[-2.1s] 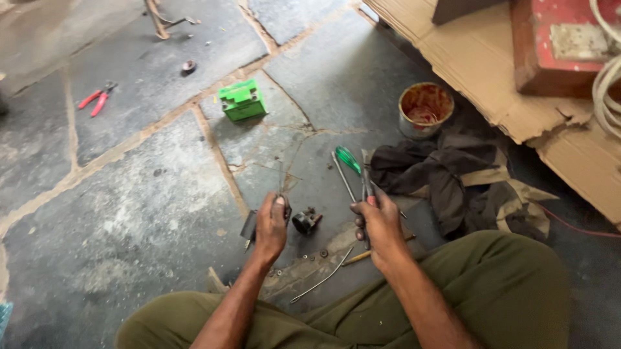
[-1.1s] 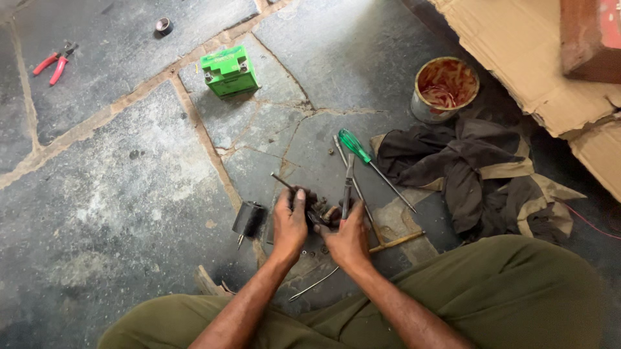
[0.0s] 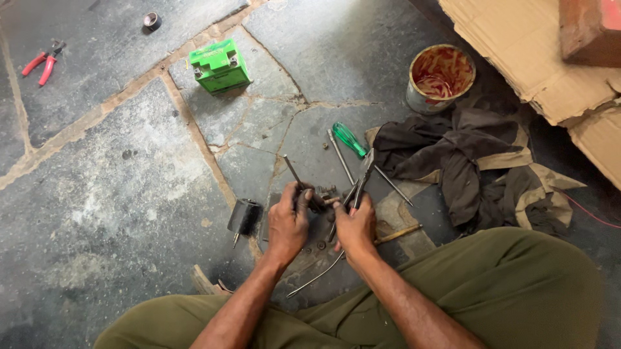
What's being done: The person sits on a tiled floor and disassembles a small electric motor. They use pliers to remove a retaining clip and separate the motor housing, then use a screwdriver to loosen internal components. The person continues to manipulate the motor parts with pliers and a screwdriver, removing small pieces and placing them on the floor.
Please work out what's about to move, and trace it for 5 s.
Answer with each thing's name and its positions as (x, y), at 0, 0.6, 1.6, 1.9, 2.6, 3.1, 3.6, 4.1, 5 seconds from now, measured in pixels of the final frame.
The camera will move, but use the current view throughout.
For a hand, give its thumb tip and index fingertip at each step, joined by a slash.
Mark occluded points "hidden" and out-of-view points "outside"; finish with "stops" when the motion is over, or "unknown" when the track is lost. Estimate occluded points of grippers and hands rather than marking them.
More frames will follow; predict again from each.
steel combination pliers with one red grip: (358, 186) (360, 186) (361, 192) (360, 194) (358, 194) (358, 193) (359, 194) (382, 178) (342, 178)
thin dark metal punch rod: (293, 171) (292, 168) (308, 180) (306, 173) (300, 174) (299, 173) (306, 176) (307, 173) (317, 174)
right hand: (334, 202)/(346, 200) (333, 201)/(347, 193) (332, 197)/(339, 192) (332, 205)/(338, 201) (330, 201)/(336, 196) (330, 203)/(337, 198) (331, 202)/(336, 196) (362, 196)/(367, 187) (360, 210)/(352, 175)

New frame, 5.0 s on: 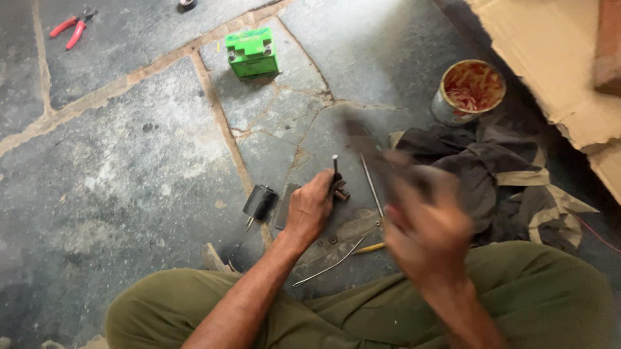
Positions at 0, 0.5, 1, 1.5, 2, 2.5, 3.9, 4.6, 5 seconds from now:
steel combination pliers with one red grip: (376, 167) (389, 150) (390, 149) (400, 147) (413, 144) (391, 160) (365, 188) stops
thin dark metal punch rod: (336, 167) (303, 156) (317, 165) (314, 164) (330, 187) (285, 169) (304, 165) (325, 182) (325, 181)
small dark motor end housing with studs: (339, 191) (325, 182) (328, 193) (327, 196) (339, 203) (316, 204) (327, 205) (333, 210) (333, 209)
left hand: (336, 185)/(333, 178) (321, 171)/(314, 170) (327, 180)/(324, 175) (325, 186)/(319, 183) (338, 199)/(341, 190) (306, 185)/(301, 185) (319, 187)/(320, 185) (330, 198)/(330, 188) (330, 198)/(331, 189)
right hand: (387, 200)/(390, 163) (389, 188)/(408, 147) (380, 186)/(400, 159) (382, 177)/(399, 158) (394, 172)/(410, 154) (372, 184)/(385, 176) (330, 214)/(354, 203) (331, 213)/(351, 202) (331, 212)/(352, 207)

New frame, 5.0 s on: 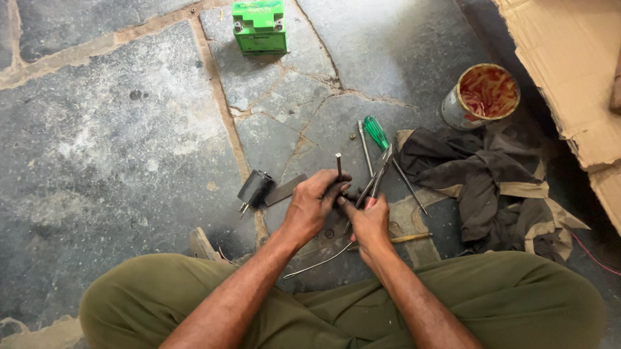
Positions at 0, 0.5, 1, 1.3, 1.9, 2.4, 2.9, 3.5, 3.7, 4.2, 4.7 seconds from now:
steel combination pliers with one red grip: (376, 179) (372, 181) (373, 178) (365, 175) (368, 175) (372, 177) (374, 174) (375, 177) (374, 177) (411, 140) (423, 144)
thin dark metal punch rod: (340, 168) (348, 167) (301, 144) (338, 142) (323, 135) (344, 145) (351, 151) (340, 151) (341, 153) (351, 156) (351, 159)
small dark motor end housing with studs: (342, 197) (342, 202) (327, 194) (337, 194) (332, 188) (338, 193) (342, 194) (337, 195) (337, 196) (339, 191) (339, 189)
left hand: (343, 185)/(345, 176) (342, 186)/(345, 177) (316, 158)/(323, 160) (336, 165)/(333, 159) (329, 159)/(329, 156) (342, 170)/(341, 163) (344, 173)/(345, 169) (336, 174)/(336, 168) (334, 177)/(336, 169) (337, 179)/(341, 171) (336, 181)/(340, 172)
right hand: (338, 199)/(359, 196) (340, 201)/(357, 202) (333, 202)/(355, 191) (330, 206)/(353, 190) (341, 192)/(350, 193) (343, 191)/(356, 192) (343, 188)/(356, 190) (345, 189)/(356, 184) (345, 191)/(355, 190) (389, 168)/(415, 146) (419, 187)/(444, 136)

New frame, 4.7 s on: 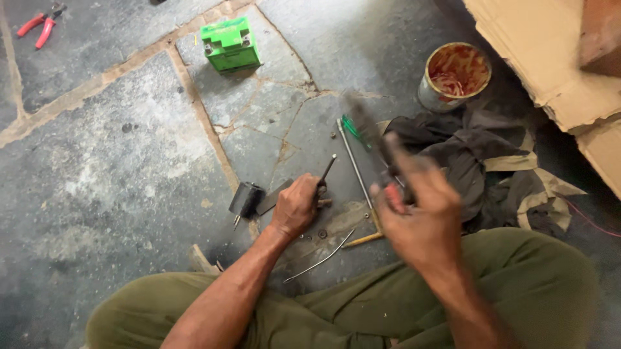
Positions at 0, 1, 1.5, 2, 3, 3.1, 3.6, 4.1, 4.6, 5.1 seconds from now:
steel combination pliers with one red grip: (376, 150) (417, 144) (361, 164) (363, 160) (352, 184) (353, 174) (375, 155) (361, 160) (358, 160) (356, 159)
thin dark metal punch rod: (328, 169) (329, 173) (305, 158) (305, 173) (320, 182) (319, 182) (320, 180) (304, 176) (314, 176) (327, 186)
left hand: (316, 192)/(318, 184) (313, 193)/(316, 183) (306, 182)/(301, 172) (303, 190)/(303, 176) (319, 205)/(318, 191) (319, 202)/(319, 190) (317, 206)/(319, 193) (313, 195)/(314, 181) (319, 194)/(319, 188) (324, 200)/(326, 188)
right hand: (381, 194)/(393, 140) (380, 186)/(402, 141) (355, 199)/(378, 163) (355, 196)/(379, 162) (369, 206)/(364, 160) (367, 207)/(366, 156) (372, 200)/(388, 147) (366, 197)/(381, 152) stops

